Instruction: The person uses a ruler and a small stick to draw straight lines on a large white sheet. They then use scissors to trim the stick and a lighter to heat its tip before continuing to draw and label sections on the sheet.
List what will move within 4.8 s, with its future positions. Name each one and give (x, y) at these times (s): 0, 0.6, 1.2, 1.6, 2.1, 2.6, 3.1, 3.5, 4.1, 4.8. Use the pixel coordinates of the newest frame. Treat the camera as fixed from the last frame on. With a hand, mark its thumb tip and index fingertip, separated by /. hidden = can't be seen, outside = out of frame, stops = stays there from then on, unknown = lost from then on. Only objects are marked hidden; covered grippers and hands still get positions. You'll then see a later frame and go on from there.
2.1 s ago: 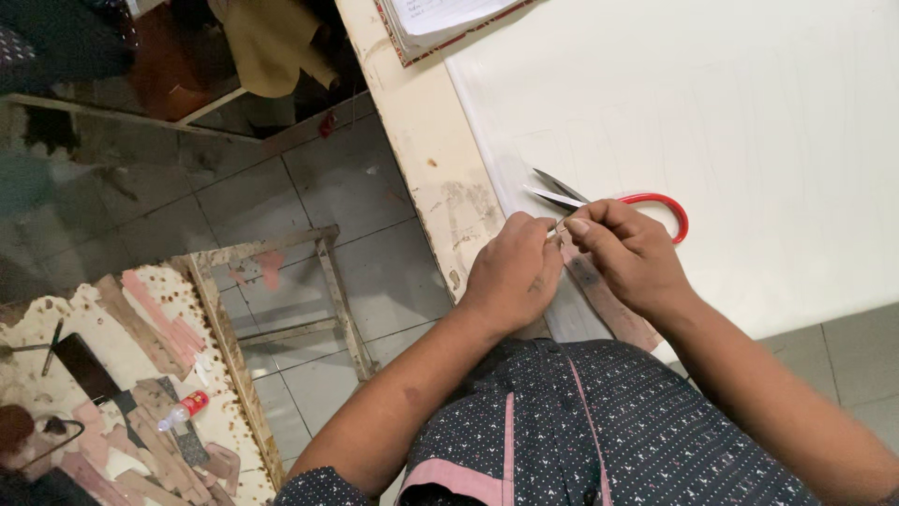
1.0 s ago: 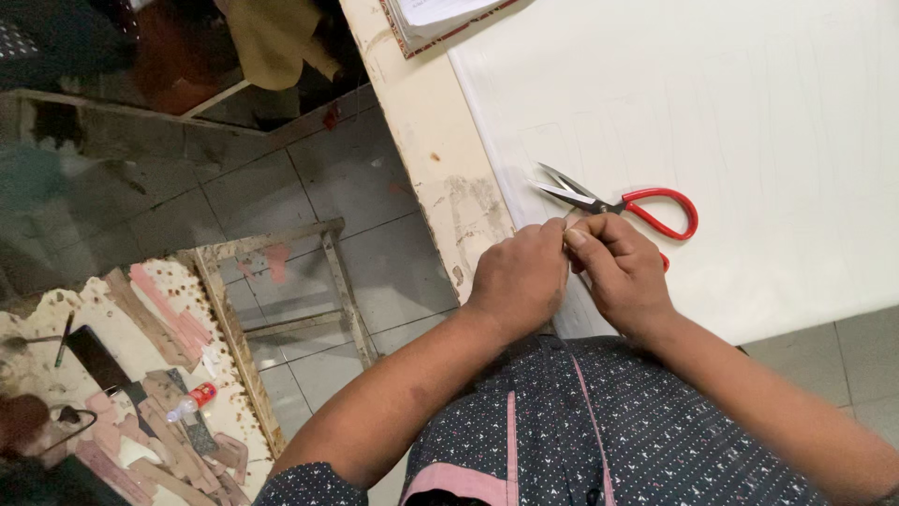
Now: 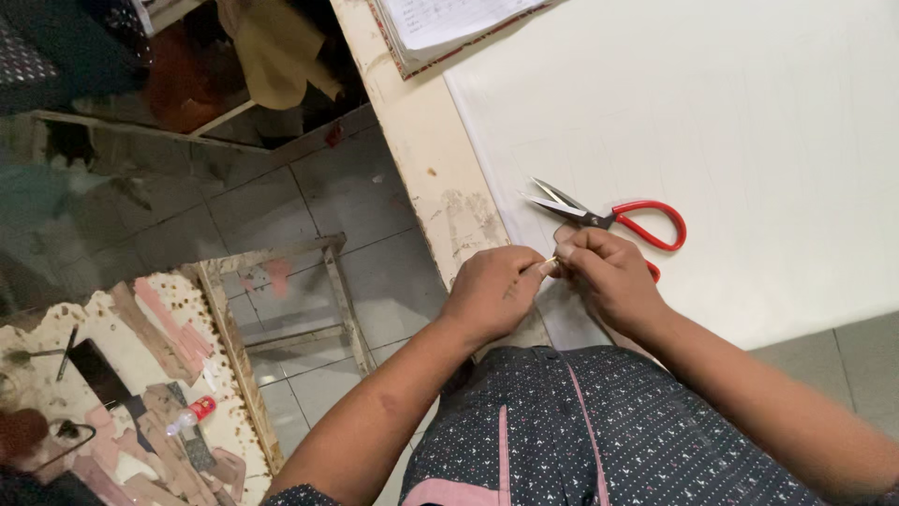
thin gold stick: (552, 260) hidden hidden (599, 161) (585, 189) (503, 196) (535, 197) (557, 217) (551, 212) (525, 193)
thin pale pen tube: (544, 266) hidden hidden (511, 257) (539, 224) (507, 245) (493, 269) hidden hidden (460, 260)
left hand: (547, 264)/(547, 268) (495, 214)/(492, 201) (502, 234)/(499, 230) (486, 233)/(470, 242) (528, 230)/(521, 228) (491, 262)/(491, 255) (484, 269)/(485, 260) (498, 273)/(508, 261) (497, 268)/(507, 255) (466, 276)/(448, 252)
right hand: (569, 252)/(561, 260) (500, 219)/(493, 198) (509, 240)/(504, 223) (570, 179)/(575, 174) (573, 198)/(565, 185) (523, 202)/(524, 197) (528, 216)/(527, 206) (538, 240)/(533, 229) (532, 234)/(529, 224) (512, 206)/(518, 196)

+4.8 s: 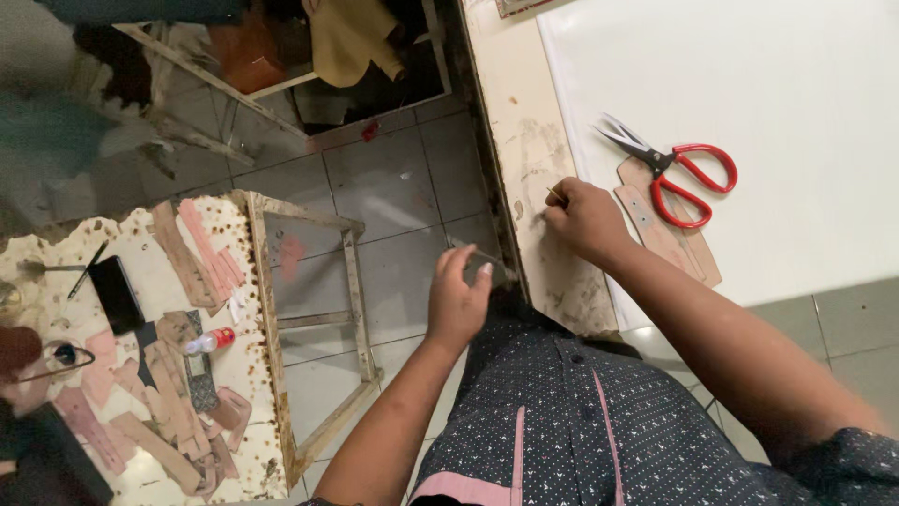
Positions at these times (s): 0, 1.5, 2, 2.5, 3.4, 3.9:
thin gold stick: (555, 194) outside hidden hidden outside hidden
pink ruler strip: hidden outside (822, 53) (810, 144) outside outside
left hand: (487, 270)/(471, 248) (733, 210)/(737, 196) (810, 145)/(808, 102) (754, 203)/(741, 173) (834, 92)/(840, 33) (847, 91)/(840, 26)
right hand: (542, 204)/(548, 196) (874, 171)/(859, 194) outside/(880, 109) (778, 93)/(800, 56) outside (894, 71)/(861, 56)

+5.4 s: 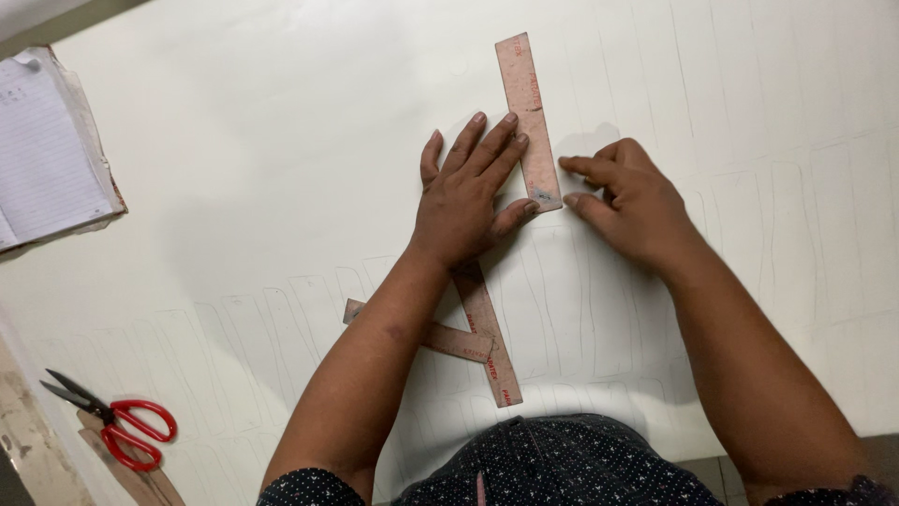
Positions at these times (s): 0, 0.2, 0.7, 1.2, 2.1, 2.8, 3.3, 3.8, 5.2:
thin gold stick: hidden (636, 197) (594, 207) (591, 207) (576, 184) (582, 191) (586, 196) (578, 103) (631, 461)
pink ruler strip: (530, 122) (527, 123) (528, 123) (528, 123) (546, 112) (552, 114) (553, 113) (545, 119) (534, 120)
left hand: (540, 210)/(524, 141) (542, 207)/(526, 139) (543, 199)/(533, 141) (549, 197)/(537, 137) (619, 244)/(629, 211) (619, 234)/(622, 200) (621, 231)/(635, 184) (611, 214)/(607, 170) (584, 203)/(588, 170)
right hand: (570, 200)/(565, 166) (645, 153)/(619, 153) (599, 206)/(590, 204) (592, 209)/(595, 208) (566, 194)/(570, 190) (580, 173)/(582, 168) (594, 198)/(587, 187) (569, 110)/(583, 114) (686, 446)/(674, 423)

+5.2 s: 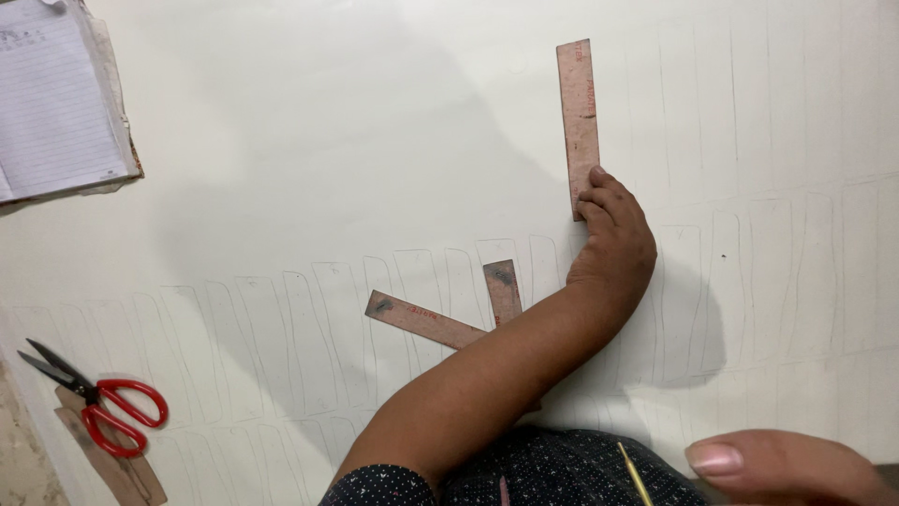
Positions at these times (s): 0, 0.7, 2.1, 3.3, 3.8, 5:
thin gold stick: (635, 475) (649, 169) hidden (636, 129) (631, 128) (635, 199)
left hand: (593, 217)/(601, 186) (605, 237)/(613, 197) (614, 247)/(620, 205) (617, 229)/(618, 188) (604, 223)/(602, 181) (594, 272)/(592, 241)
right hand: (690, 464)/(681, 440) (609, 171)/(602, 154) (598, 162)/(606, 162) (615, 133)/(621, 130) (607, 135)/(605, 136) (608, 214)/(602, 220)

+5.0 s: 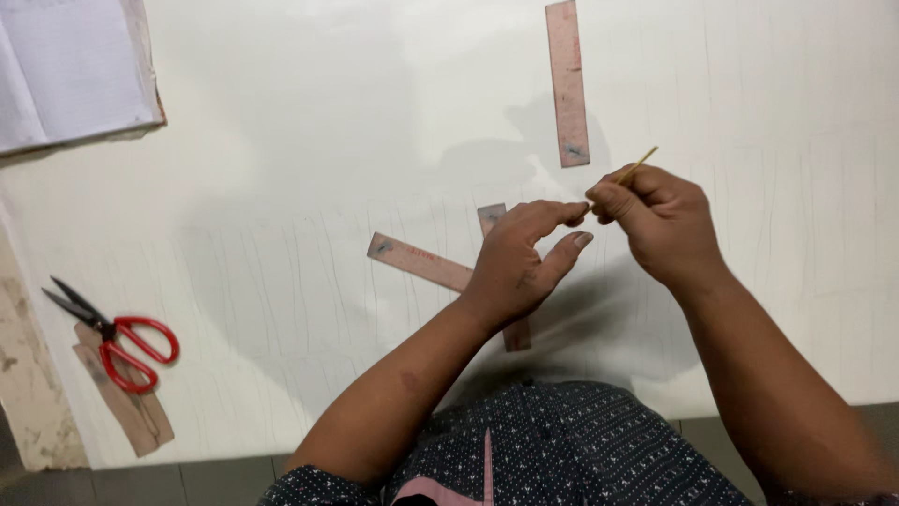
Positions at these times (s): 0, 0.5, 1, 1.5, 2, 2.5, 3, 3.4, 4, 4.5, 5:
thin gold stick: (627, 174) (485, 230) (400, 220) (462, 187) (427, 218) (431, 196) (471, 182) (492, 198) (510, 215) (511, 208) (519, 227)
blue lighter: hidden hidden hidden hidden hidden hidden hidden (599, 295) (583, 247) (585, 243) (581, 257)
left hand: (586, 240)/(585, 212) (498, 263)/(509, 259) (430, 234)/(432, 224) (478, 200)/(494, 199) (433, 215)/(446, 215) (435, 196)/(446, 191) (456, 179)/(480, 177) (495, 200)/(499, 185) (520, 221)/(521, 204) (511, 209)/(514, 203) (524, 232)/(524, 225)
right hand: (600, 189)/(596, 196) (516, 277)/(505, 274) outside/(513, 498) (543, 449)/(551, 422) (499, 482)/(505, 463) (515, 479)/(519, 455) (528, 503)/(500, 494) (597, 268)/(568, 264) (577, 252)/(573, 235) (573, 254)/(562, 240) (591, 224)/(567, 259)

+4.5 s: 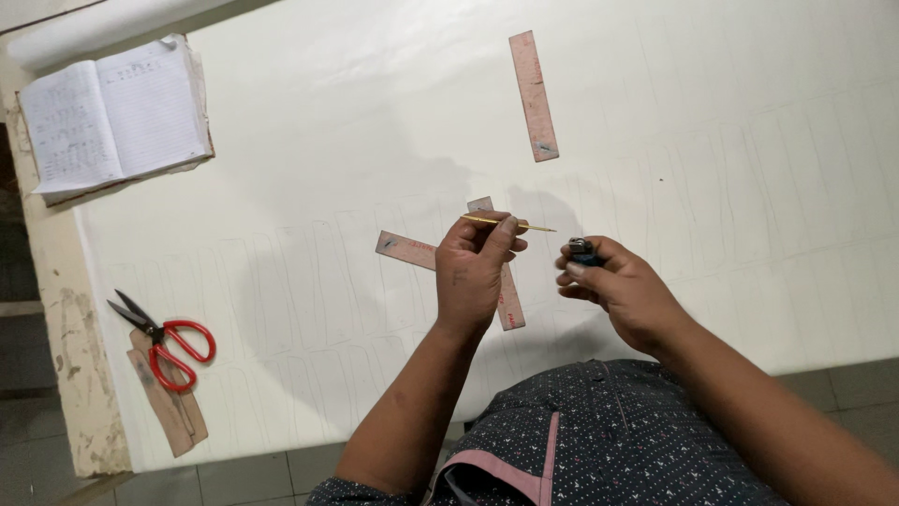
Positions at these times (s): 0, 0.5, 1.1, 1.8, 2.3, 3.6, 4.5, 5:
thin gold stick: (508, 224) (517, 239) (520, 242) (536, 259) (540, 267) (541, 271) (544, 270) (534, 262)
blue lighter: (584, 254) (582, 268) (580, 270) (569, 272) (566, 273) (574, 277) stops
left hand: (508, 223)/(512, 219) (522, 242)/(521, 237) (524, 246)/(524, 241) (549, 265)/(542, 256) (553, 268)/(543, 261) (555, 270)/(545, 269) (558, 271)/(545, 270) (544, 264)/(536, 264)
right hand: (574, 266)/(563, 254) (587, 236)/(569, 270) (586, 234)/(566, 269) (578, 241)/(555, 275) (571, 242)/(553, 276) (579, 245)/(564, 282) (580, 247)/(560, 282) (584, 242)/(557, 266)

